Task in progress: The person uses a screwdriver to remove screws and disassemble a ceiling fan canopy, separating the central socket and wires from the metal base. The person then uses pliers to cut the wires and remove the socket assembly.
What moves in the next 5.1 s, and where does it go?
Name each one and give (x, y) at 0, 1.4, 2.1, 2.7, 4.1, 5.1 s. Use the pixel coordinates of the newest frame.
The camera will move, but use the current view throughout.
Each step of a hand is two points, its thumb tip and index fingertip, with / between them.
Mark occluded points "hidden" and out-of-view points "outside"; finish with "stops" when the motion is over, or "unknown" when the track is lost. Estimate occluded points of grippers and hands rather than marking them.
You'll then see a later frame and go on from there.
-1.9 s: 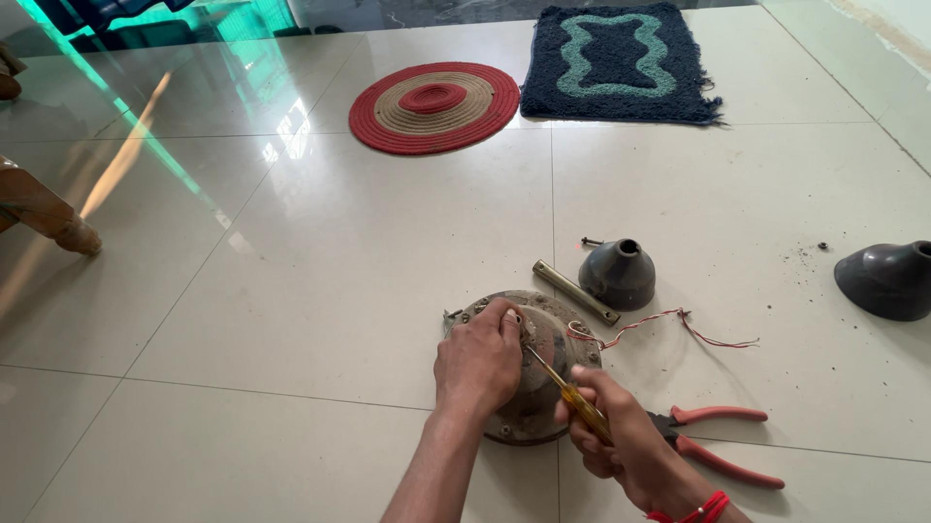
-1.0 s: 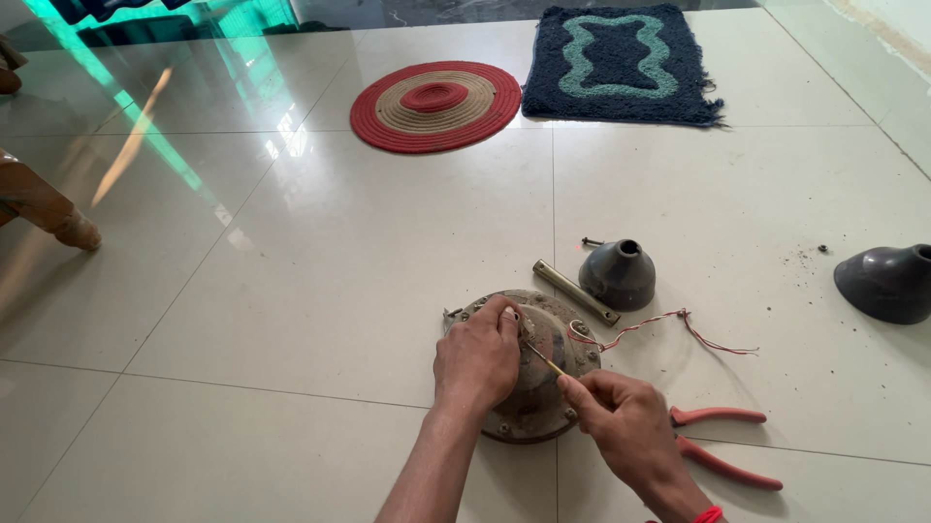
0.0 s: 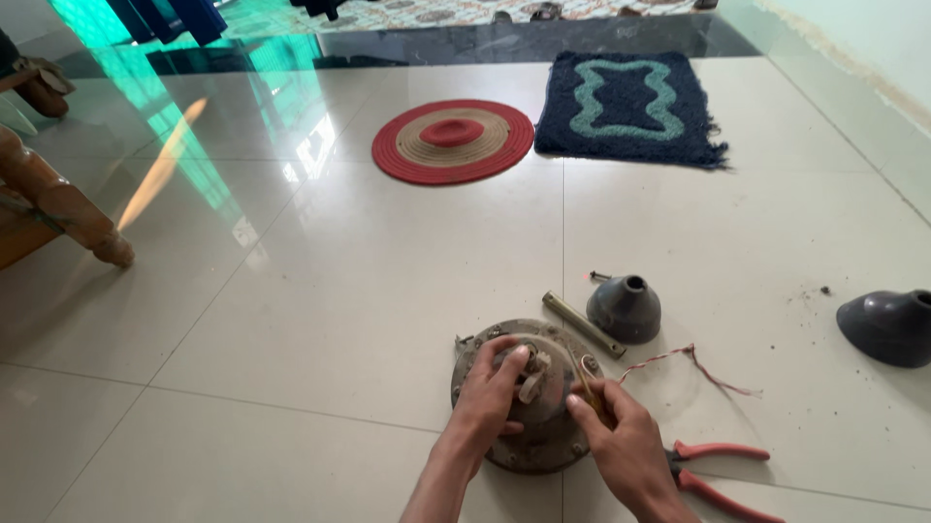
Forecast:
yellow-handled screwdriver: (588, 389) (569, 374) (600, 370) (609, 354) (600, 366) (598, 365)
white wire connector block: (534, 384) (543, 404) (562, 369) (576, 356) (585, 377) (580, 376)
left hand: (519, 350)/(516, 345) (532, 374)/(535, 354) (560, 375)/(537, 355) (549, 373)/(542, 365) (540, 383)/(543, 370) (551, 381)/(544, 379)
right hand: (576, 401)/(575, 396) (561, 382)/(555, 379) (585, 363)/(586, 360) (588, 366)/(596, 346) (584, 386)/(591, 366) (575, 380)/(571, 367)

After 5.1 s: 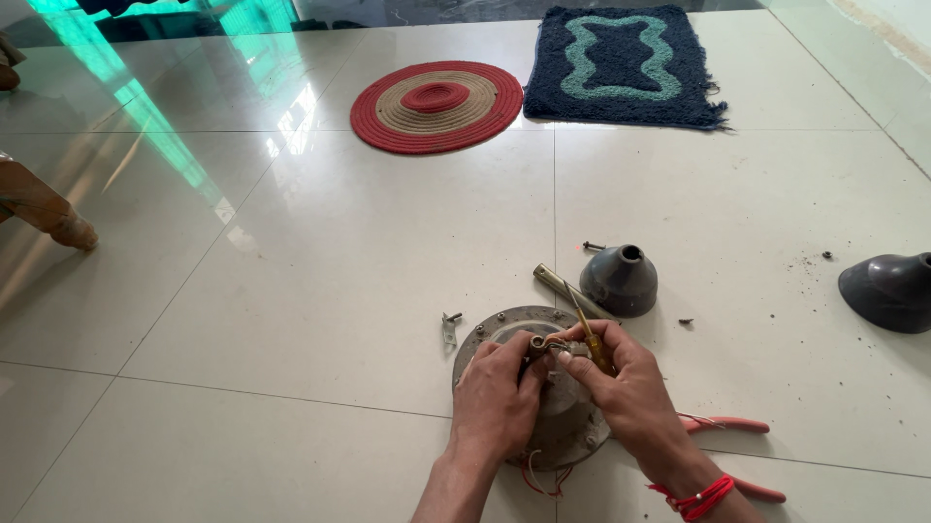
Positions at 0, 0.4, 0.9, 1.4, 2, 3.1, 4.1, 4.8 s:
yellow-handled screwdriver: (592, 340) (595, 336) (604, 341) (606, 339) (598, 351) (604, 370) (600, 372) (600, 391)
white wire connector block: (573, 352) (579, 354) (582, 354) (583, 356) (574, 344) (557, 327) stops
left hand: (544, 358)/(537, 356) (550, 358)/(543, 359) (560, 361)/(542, 355) (562, 352)/(560, 357) (581, 367)/(563, 350) (574, 357)/(549, 341) stops
right hand: (569, 356)/(565, 342) (571, 355)/(564, 339) (583, 361)/(581, 343) (580, 372)/(579, 343) (580, 364)/(590, 356) (609, 379)/(607, 392) (604, 380)/(604, 398) (598, 406)/(593, 366)

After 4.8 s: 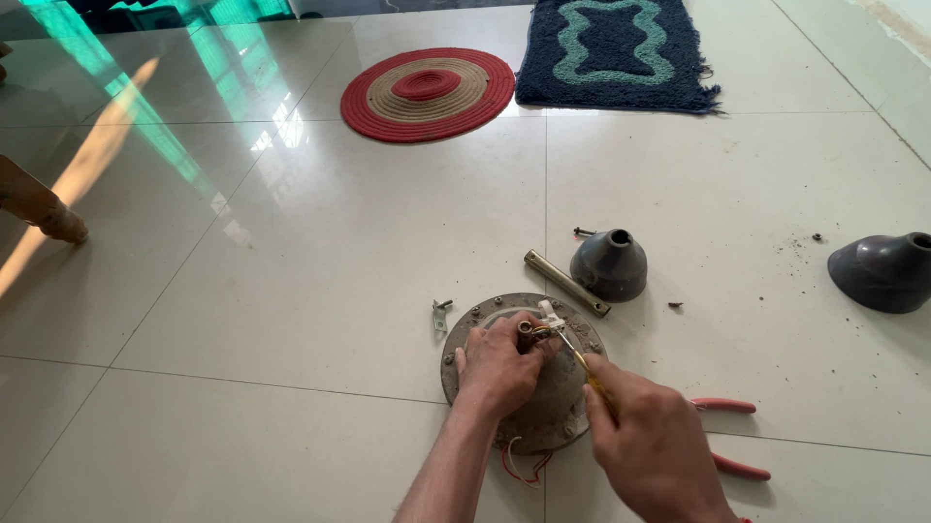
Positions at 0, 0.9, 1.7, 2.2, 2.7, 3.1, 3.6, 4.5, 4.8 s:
yellow-handled screwdriver: (591, 376) (606, 365) (608, 354) (603, 370) (593, 378) (591, 374) (595, 376) stops
right hand: (588, 390)/(584, 351) (592, 358)/(609, 356) (606, 332)/(605, 354) (618, 350)/(569, 378) (595, 397)/(601, 378) (606, 364)/(590, 400) (615, 361)/(596, 403) (618, 373)/(612, 391) (619, 369)/(608, 386)

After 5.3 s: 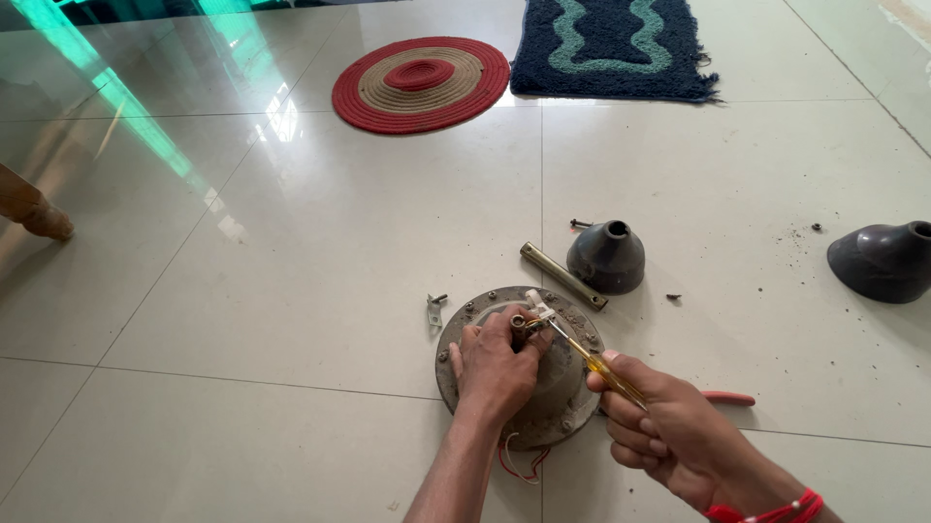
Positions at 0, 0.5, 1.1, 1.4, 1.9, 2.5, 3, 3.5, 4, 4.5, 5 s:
yellow-handled screwdriver: (598, 366) (592, 365) (587, 359) (587, 367) (586, 367) (589, 368) (585, 363) (579, 362) (582, 363) (576, 350) (568, 352)
left hand: (549, 337)/(536, 323) (550, 333)/(533, 321) (549, 338)/(534, 326) (551, 336)/(535, 328) (552, 335)/(533, 322) (549, 335)/(531, 329) (546, 339)/(531, 329) (546, 334)/(527, 329) (536, 314)/(541, 340) (528, 292)/(541, 328) (517, 295)/(538, 318)
right hand: (616, 348)/(596, 390) (606, 348)/(592, 394) (592, 354)/(586, 404) (577, 372)/(607, 391) (591, 353)/(583, 406) (577, 373)/(607, 394) (581, 363)/(586, 409) (572, 367)/(584, 401) (573, 364)/(586, 400) (580, 346)/(577, 393) (574, 348)/(557, 386)

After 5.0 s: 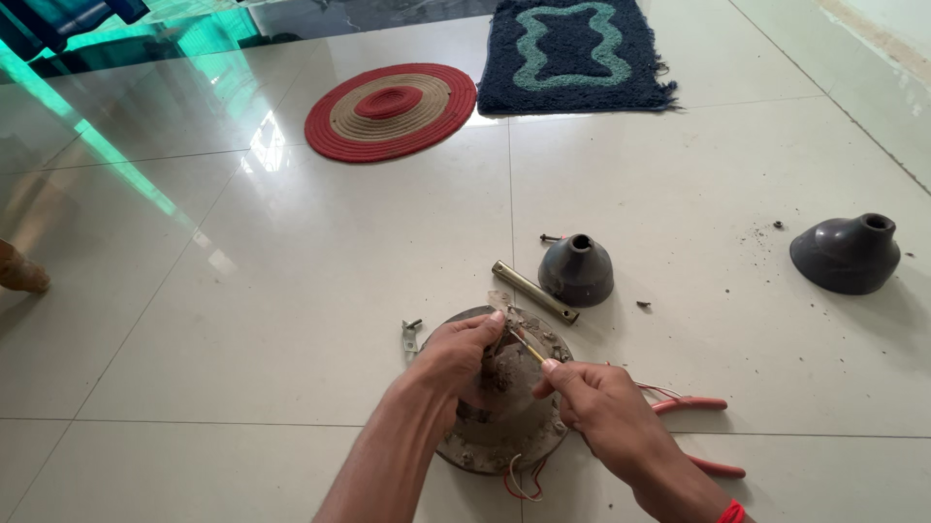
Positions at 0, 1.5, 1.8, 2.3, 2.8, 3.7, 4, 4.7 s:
yellow-handled screwdriver: (548, 366) (558, 382) (551, 372) (559, 370) (569, 377) (564, 374) (562, 375) (574, 378)
left hand: (495, 313)/(518, 334) (503, 321)/(523, 332) (507, 322)/(520, 325) (508, 317)/(525, 329) (505, 318)/(533, 330) (513, 319)/(512, 317) stops
right hand: (553, 362)/(540, 401) (564, 363)/(546, 400) (547, 375)/(550, 403) (541, 372)/(564, 388) (571, 355)/(560, 402) (567, 357)/(559, 401) (549, 374)/(567, 392) (574, 361)/(576, 409)

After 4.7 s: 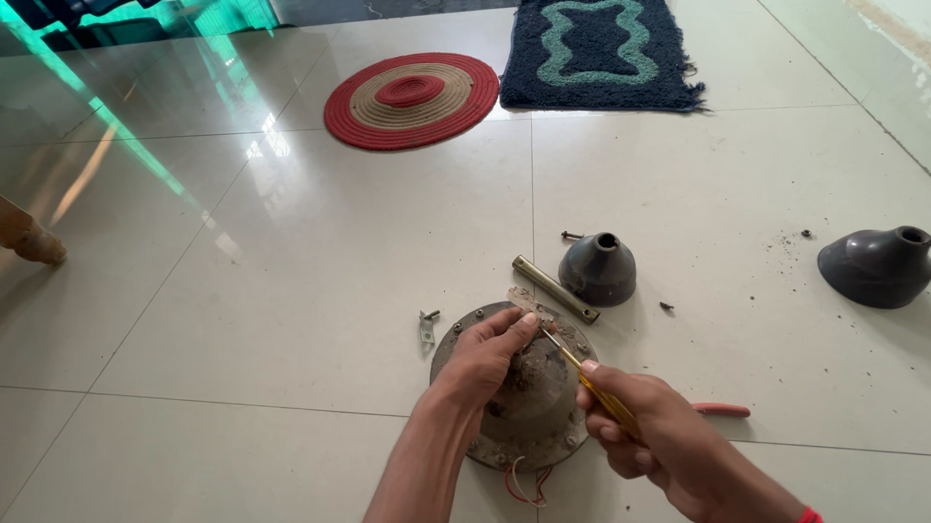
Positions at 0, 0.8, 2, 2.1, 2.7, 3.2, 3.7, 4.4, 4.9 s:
yellow-handled screwdriver: (589, 378) (577, 373) (588, 366) (587, 357) (552, 335) (563, 326) (549, 340) (573, 369) (568, 373)
white wire connector block: (529, 305) (528, 303) (524, 307) (521, 309) (516, 308) (524, 309) (510, 313) stops
left hand: (532, 317)/(529, 319) (531, 314)/(537, 315) (524, 314)/(547, 330) (522, 310)/(543, 320) (526, 316)/(523, 338) (539, 314)/(532, 327) (521, 318)/(524, 330) (502, 305)/(515, 318) (506, 309)/(531, 326)
right hand: (590, 361)/(590, 409) (567, 382)/(588, 390) (572, 365)/(603, 407) (582, 357)/(595, 399) (525, 342)/(521, 355) (540, 334)/(529, 349) (524, 350)/(518, 352) (582, 373)/(569, 399) (575, 358)/(555, 400)

